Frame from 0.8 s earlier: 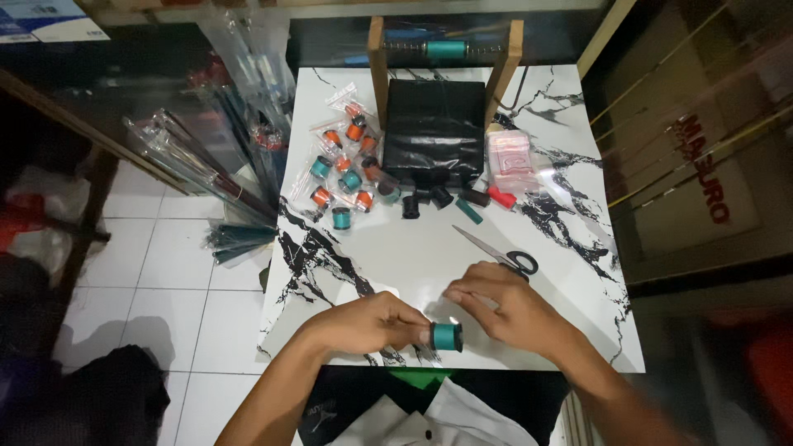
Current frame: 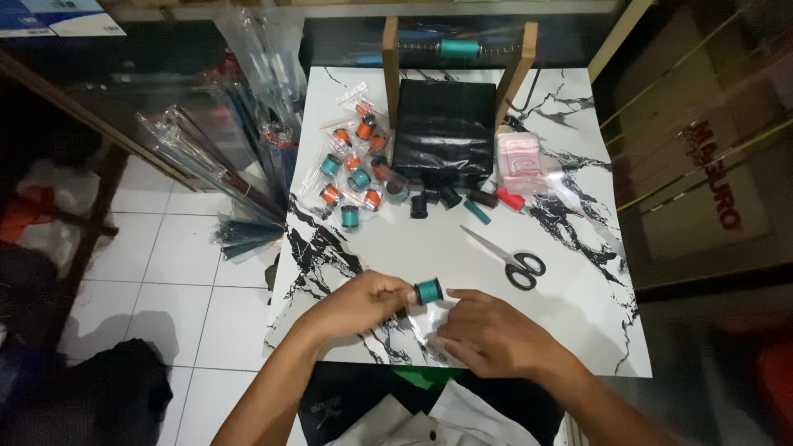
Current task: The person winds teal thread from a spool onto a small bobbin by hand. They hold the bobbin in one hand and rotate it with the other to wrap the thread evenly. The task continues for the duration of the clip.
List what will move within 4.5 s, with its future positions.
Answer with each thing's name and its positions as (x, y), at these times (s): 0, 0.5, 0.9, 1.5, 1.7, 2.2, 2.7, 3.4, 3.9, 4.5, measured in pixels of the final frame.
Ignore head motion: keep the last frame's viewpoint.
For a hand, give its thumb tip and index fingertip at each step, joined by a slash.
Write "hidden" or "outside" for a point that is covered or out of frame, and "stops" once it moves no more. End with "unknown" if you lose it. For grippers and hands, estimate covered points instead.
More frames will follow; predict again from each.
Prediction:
small black bobbin with teal thread: (428, 291) (425, 285) (443, 310) (439, 300) (436, 307) (431, 284) (431, 288) (437, 293) (445, 283) (442, 296)
left hand: (412, 296)/(418, 313) (410, 291)/(416, 308) (421, 315)/(435, 315) (411, 314)/(429, 323) (416, 303)/(426, 325) (415, 290)/(428, 303) (419, 293)/(427, 310) (420, 296)/(431, 310) (420, 291)/(433, 288) (417, 299)/(430, 296)
right hand: (436, 343)/(440, 342) (446, 335)/(434, 333) (456, 312)/(451, 312) (451, 327)/(441, 321) (450, 331)/(442, 322) (451, 337)/(438, 329) (443, 339)/(431, 326) (451, 338)/(450, 336) (444, 333)/(447, 335) (445, 338)/(452, 340)

